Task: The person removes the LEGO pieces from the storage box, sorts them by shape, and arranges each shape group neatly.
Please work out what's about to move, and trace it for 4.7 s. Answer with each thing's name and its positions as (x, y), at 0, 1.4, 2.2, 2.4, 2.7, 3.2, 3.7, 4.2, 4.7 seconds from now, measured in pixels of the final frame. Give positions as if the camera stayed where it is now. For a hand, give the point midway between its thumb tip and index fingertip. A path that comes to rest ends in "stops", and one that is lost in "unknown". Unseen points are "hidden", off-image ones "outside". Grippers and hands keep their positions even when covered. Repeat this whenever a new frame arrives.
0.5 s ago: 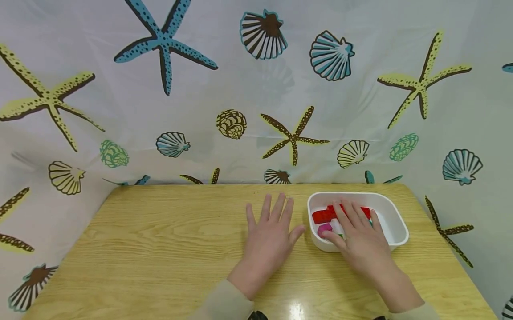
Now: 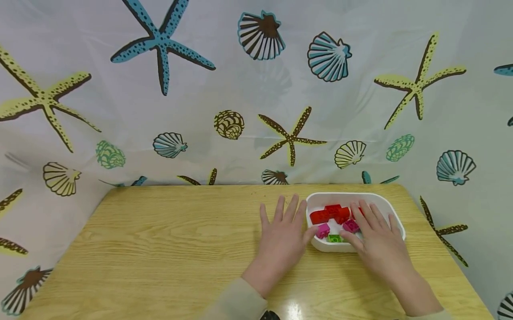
white plastic storage box: (355, 221) (351, 222) (344, 222) (340, 222) (333, 222) (319, 221) (305, 221) (290, 224) (290, 223)
red LEGO brick: (318, 217) (324, 216) (317, 216) (312, 216) (307, 216) (293, 216) (278, 217) (264, 219) (263, 219)
red LEGO brick: (342, 215) (343, 214) (337, 214) (333, 214) (327, 214) (313, 213) (299, 213) (285, 216) (285, 216)
red LEGO brick: (333, 211) (332, 210) (328, 210) (323, 210) (317, 209) (304, 209) (290, 209) (277, 210) (276, 210)
right hand: (323, 212) (352, 213) (348, 215) (343, 215) (337, 215) unknown

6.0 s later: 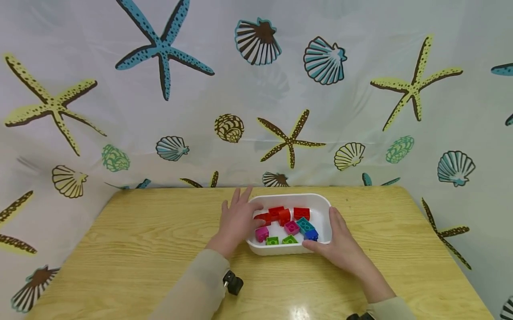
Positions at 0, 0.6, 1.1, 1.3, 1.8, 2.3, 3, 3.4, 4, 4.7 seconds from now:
red LEGO brick: (263, 219) (264, 220) (269, 222) (269, 222) (267, 217) (254, 204) (233, 213) (236, 219) stops
left hand: (251, 209) (250, 215) (254, 217) (254, 219) (254, 214) (241, 201) (223, 207) (226, 213) (226, 215) (229, 201)

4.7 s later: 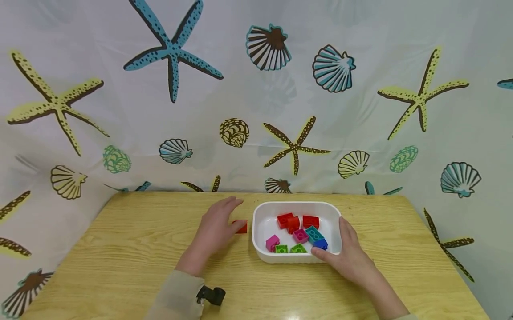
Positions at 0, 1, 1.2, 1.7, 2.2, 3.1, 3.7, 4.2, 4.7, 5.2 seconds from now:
red LEGO brick: (293, 224) (293, 224) (293, 224) (293, 224) (293, 224) (293, 224) (293, 223) (295, 215) (291, 210) (280, 206)
left hand: (232, 206) (270, 208) (275, 211) (279, 212) (281, 215) (279, 216) (279, 217) (280, 210) (277, 206) (268, 202)

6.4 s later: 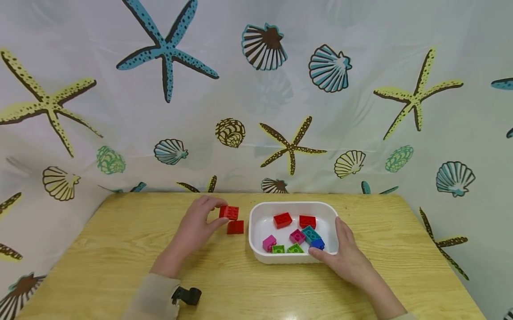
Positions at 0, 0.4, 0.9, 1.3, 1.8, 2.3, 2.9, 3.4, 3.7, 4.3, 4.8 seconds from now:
red LEGO brick: (229, 212) (220, 217) (216, 224) stops
left hand: (218, 207) (209, 211) (206, 217) (205, 219) (204, 220) (204, 219) (206, 208) (224, 201) (242, 203) (271, 208) (278, 216)

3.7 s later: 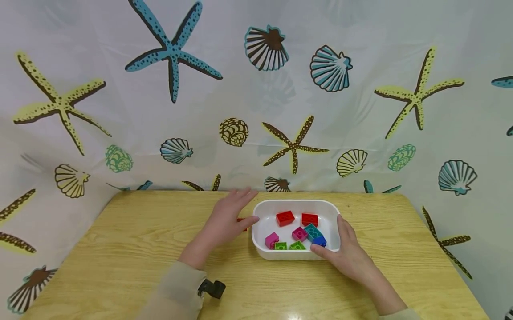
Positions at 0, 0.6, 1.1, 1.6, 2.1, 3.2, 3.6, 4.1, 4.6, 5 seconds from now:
left hand: (245, 201) (274, 206) (280, 214) (279, 217) (278, 218) (275, 216) (275, 217) (267, 213) stops

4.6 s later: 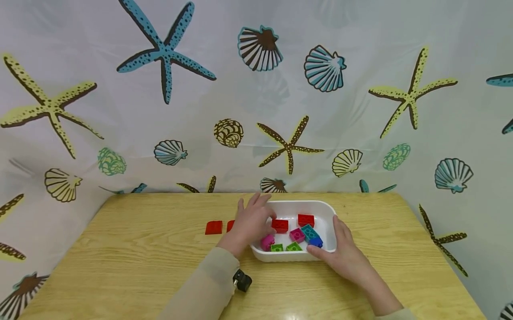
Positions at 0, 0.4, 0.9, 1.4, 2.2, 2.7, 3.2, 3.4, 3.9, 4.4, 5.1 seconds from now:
red LEGO brick: (280, 226) (280, 224) (271, 214) (256, 207) (236, 199) (223, 200) (202, 201) (199, 204) (188, 210) (188, 223) (192, 226)
left hand: (260, 220) (261, 218) (253, 208) (242, 199) (226, 187) (215, 193) (199, 194) (194, 199) (183, 206) (184, 216) (189, 220)

